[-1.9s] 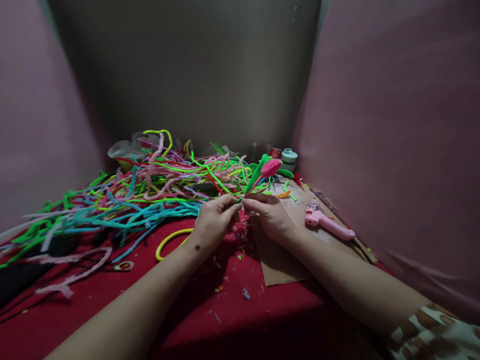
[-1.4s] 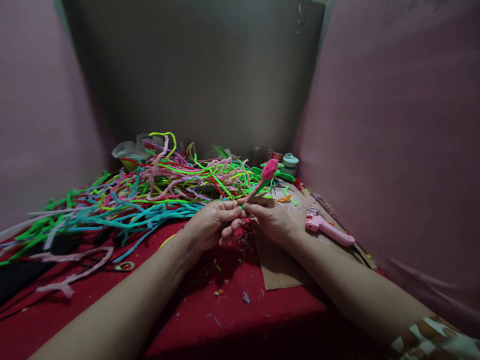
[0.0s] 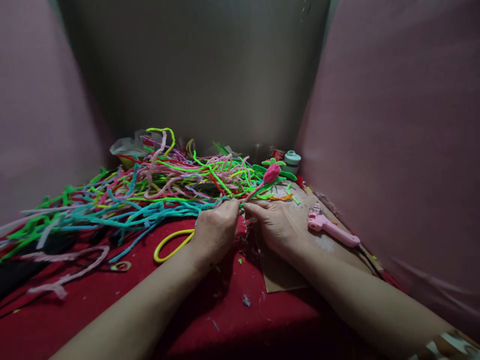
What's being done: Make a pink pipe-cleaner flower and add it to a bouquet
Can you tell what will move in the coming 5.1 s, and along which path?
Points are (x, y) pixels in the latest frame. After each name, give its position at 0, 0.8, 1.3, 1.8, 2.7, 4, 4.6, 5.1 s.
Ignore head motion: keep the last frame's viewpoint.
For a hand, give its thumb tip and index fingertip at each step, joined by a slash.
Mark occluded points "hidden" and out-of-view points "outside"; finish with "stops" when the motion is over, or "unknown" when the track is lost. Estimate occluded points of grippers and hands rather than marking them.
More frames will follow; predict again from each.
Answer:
pink pipe-cleaner flower with green leaf: (255, 191) (256, 189) (255, 188) (255, 188) (240, 197) (234, 209) (245, 196) (260, 186)
small roll of clear tape: (247, 222) (250, 224) (249, 221) (250, 222) (251, 237) (249, 242) (252, 226) (258, 220)
left hand: (238, 213)/(238, 214) (243, 207)/(242, 217) (248, 206)/(242, 217) (249, 207)/(243, 220) (247, 206)/(236, 200) (243, 198)/(246, 196) (218, 173)/(221, 167) (249, 213)/(245, 216)
right hand: (245, 205)/(243, 210) (246, 207)/(239, 201) (245, 206)/(239, 200) (246, 208)/(245, 206) (243, 233)/(250, 238) (236, 234)/(243, 240) (244, 214)/(253, 224) (251, 200)/(258, 213)

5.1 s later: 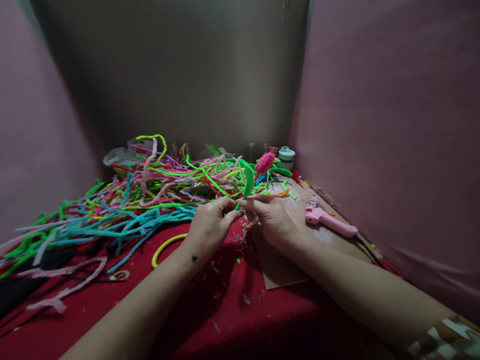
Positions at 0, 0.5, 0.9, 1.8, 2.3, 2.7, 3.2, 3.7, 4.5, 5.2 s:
right hand: (243, 199)/(251, 211) (244, 199)/(251, 212) (243, 202)/(242, 209) (241, 208)/(242, 203) (242, 203)/(240, 203) (241, 204)/(245, 212) (241, 204)/(238, 202) (240, 203)/(237, 200) (242, 204)/(239, 211) (240, 205)/(240, 203)

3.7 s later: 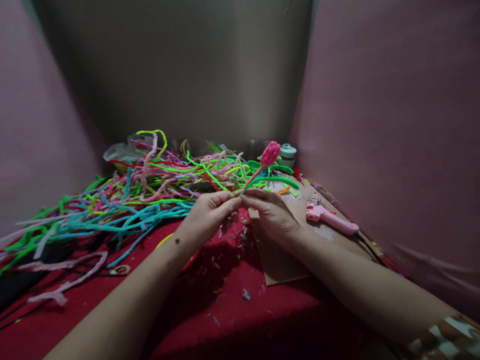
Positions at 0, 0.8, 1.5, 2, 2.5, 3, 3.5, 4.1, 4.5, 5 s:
right hand: (241, 199)/(237, 196) (242, 200)/(240, 207) (241, 201)/(241, 199) (241, 198)/(241, 199) (240, 200)/(235, 196) (240, 201)/(237, 194) (241, 200)/(237, 195) (241, 201)/(236, 200) (240, 201)/(231, 191) (241, 199)/(240, 206)

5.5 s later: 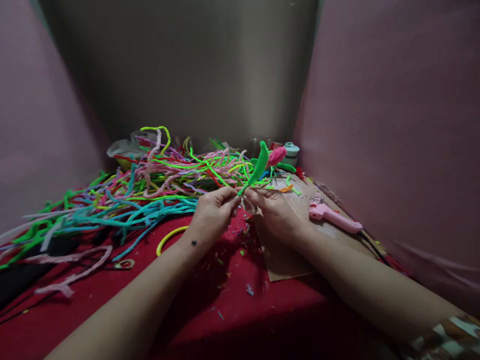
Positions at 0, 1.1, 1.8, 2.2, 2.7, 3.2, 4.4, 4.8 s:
left hand: (241, 199)/(241, 208) (244, 204)/(241, 208) (246, 200)/(242, 209) (244, 200)/(242, 209) (240, 206)/(237, 204) (242, 198)/(239, 204) (245, 198)/(244, 208) (245, 208)/(238, 208)
right hand: (247, 194)/(250, 208) (246, 198)/(244, 198) (245, 200)/(243, 202) (245, 199)/(241, 197) (247, 197)/(249, 202) (248, 197)/(255, 209) (246, 198)/(245, 201) (244, 199)/(250, 208)

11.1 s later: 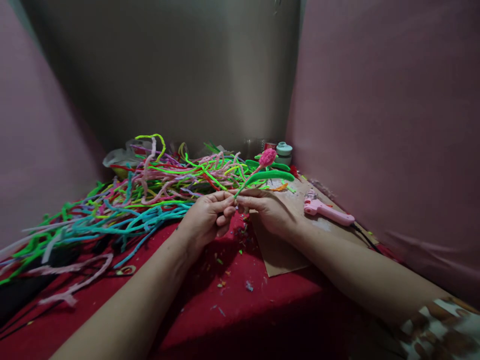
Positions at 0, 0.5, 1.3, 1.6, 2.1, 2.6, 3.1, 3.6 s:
right hand: (239, 201)/(239, 209) (240, 201)/(239, 201) (241, 197)/(242, 200) (240, 197)/(246, 204) (242, 191)/(243, 202) (239, 198)/(240, 204) (239, 197)/(242, 207) (238, 196)/(250, 210)

